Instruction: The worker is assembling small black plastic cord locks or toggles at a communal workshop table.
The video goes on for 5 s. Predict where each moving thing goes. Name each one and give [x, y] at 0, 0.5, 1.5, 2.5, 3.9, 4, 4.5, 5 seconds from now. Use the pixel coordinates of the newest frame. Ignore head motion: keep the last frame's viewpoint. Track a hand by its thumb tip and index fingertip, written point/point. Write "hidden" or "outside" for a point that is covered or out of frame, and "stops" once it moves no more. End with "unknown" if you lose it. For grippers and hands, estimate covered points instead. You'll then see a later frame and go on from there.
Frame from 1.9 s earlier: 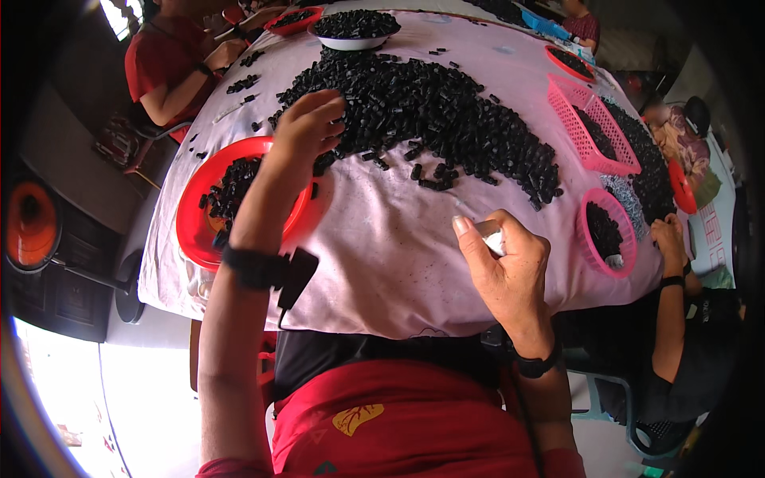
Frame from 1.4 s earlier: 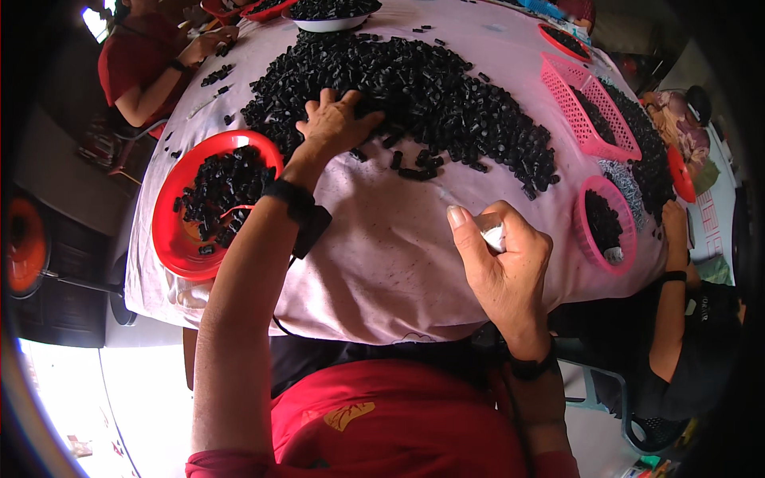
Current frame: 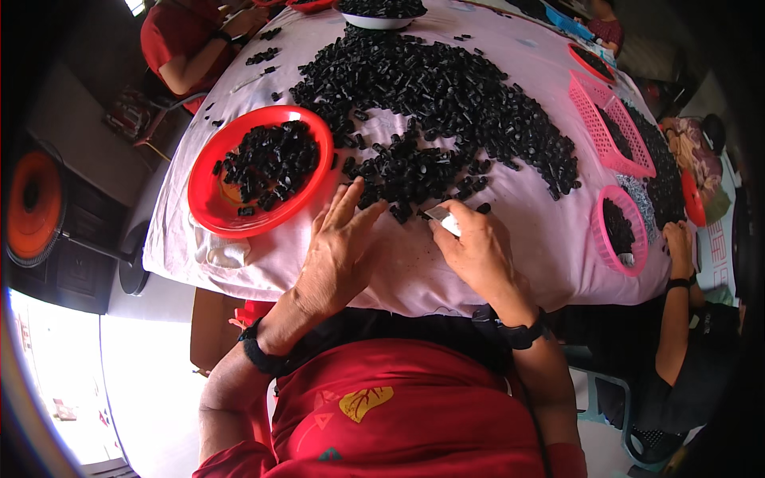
small blade with white wrapped handle: [446, 220] [493, 234] [493, 245] [506, 228] [483, 236] stops
black plastic toggle: hidden [456, 205] [452, 216] [456, 234] stops
left hand: [371, 243]/[374, 201] [440, 206]/[455, 197] [436, 205]/[458, 200] [443, 223]/[461, 226] [443, 224]/[458, 216] stops
right hand: [437, 222]/[440, 210] [456, 227]/[467, 212] [444, 241]/[468, 224] [470, 216]/[469, 215] [431, 263]/[478, 238] stops

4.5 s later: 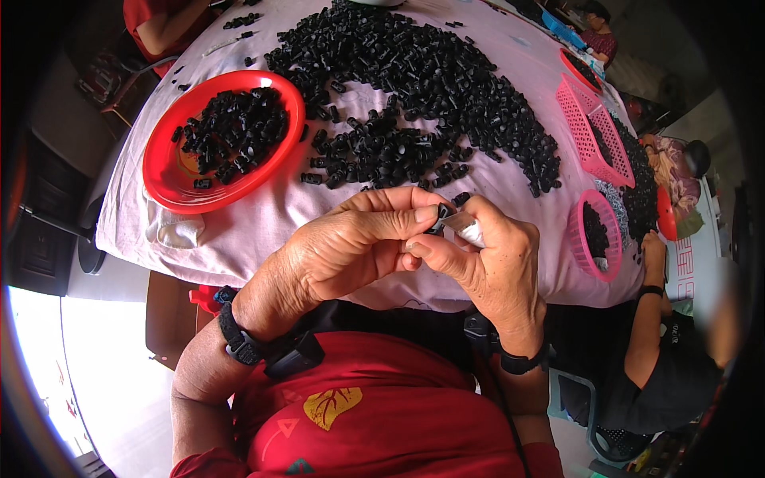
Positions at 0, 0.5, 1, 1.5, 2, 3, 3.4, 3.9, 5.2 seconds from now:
small blade with white wrapped handle: [467, 228] [467, 229] [463, 228] [462, 228] [456, 235] [482, 237] [472, 223] [465, 227] [486, 237]
black plastic toggle: [439, 220] [438, 220] [437, 219] [435, 220] [436, 216] [435, 202] [436, 211] [436, 212] [443, 220]
left hand: [425, 211]/[442, 204] [424, 210]/[442, 205] [426, 208]/[442, 205] [427, 208]/[440, 207] [428, 201]/[443, 206] [418, 193]/[435, 188] [424, 195]/[445, 199] [424, 197]/[445, 200] [433, 217]/[446, 233]
right hand: [408, 255]/[461, 231] [406, 256]/[461, 231] [401, 252]/[463, 231] [402, 252]/[459, 232] [403, 250]/[440, 227] [428, 231]/[456, 210] [413, 242]/[461, 219] [408, 246]/[453, 224] [449, 233]/[449, 210]

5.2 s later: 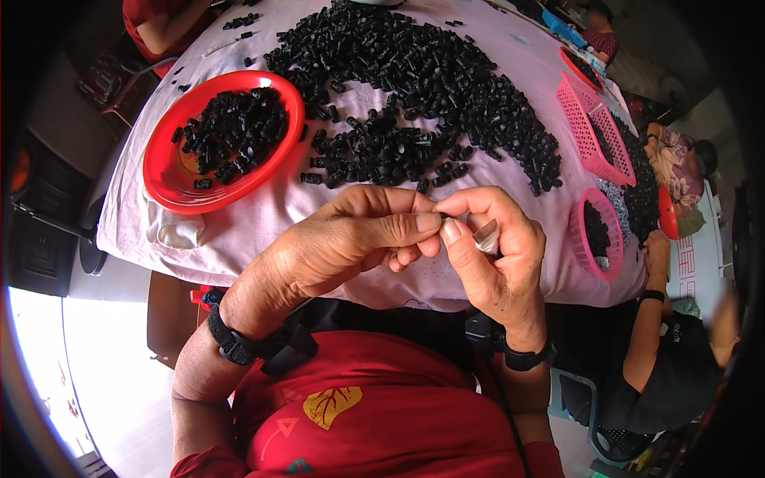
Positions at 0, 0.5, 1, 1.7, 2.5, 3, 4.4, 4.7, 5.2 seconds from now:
small blade with white wrapped handle: [486, 237] [502, 237] [495, 238] [494, 222] [469, 226] [470, 242] [480, 237] [463, 231] [462, 230]
left hand: [433, 217]/[446, 232] [428, 237]/[452, 218] [425, 225]/[446, 218] [276, 110]/[291, 113] [379, 168]/[391, 167] [420, 213]/[438, 189] [409, 205]/[436, 210] [416, 209]/[438, 206] [415, 209]/[437, 205]
right hand: [450, 233]/[450, 209] [458, 224]/[458, 206] [454, 225]/[452, 205] [457, 201]/[464, 196] [433, 217]/[442, 202] [420, 246]/[431, 191] [420, 239]/[451, 204] [403, 252]/[452, 224] [403, 252]/[456, 224]

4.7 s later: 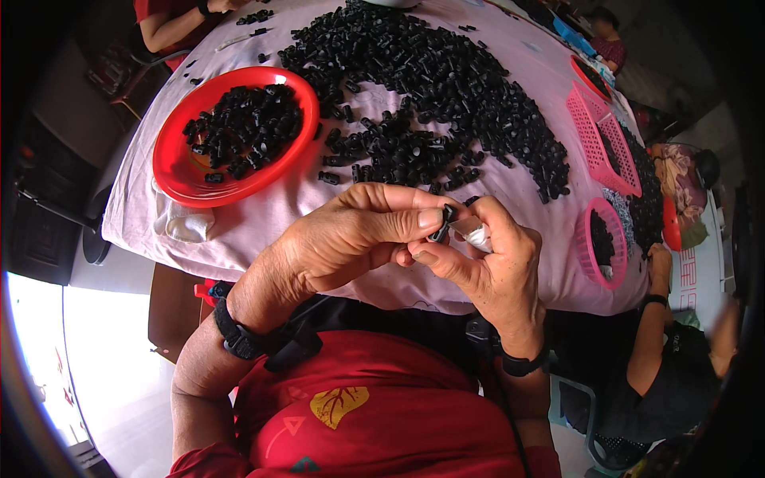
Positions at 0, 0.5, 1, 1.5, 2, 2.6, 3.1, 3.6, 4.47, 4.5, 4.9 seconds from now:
small blade with white wrapped handle: [475, 234] [474, 233] [473, 233] [471, 232] [500, 244] [487, 248] [473, 229] [471, 231] [491, 239] stops
black plastic toggle: [442, 223] [444, 221] [444, 221] [443, 221] [438, 218] [440, 206] [439, 217] [439, 219] [435, 220] [435, 220] [437, 228]
right hand: [415, 253]/[464, 227] [415, 253]/[467, 227] [413, 250]/[465, 225] [414, 248]/[467, 230] [451, 238]/[475, 200] [438, 239]/[460, 220] [417, 247]/[467, 227] [413, 251]/[464, 230] [436, 236]/[467, 219] [448, 229]/[471, 211] [450, 237]/[452, 212]

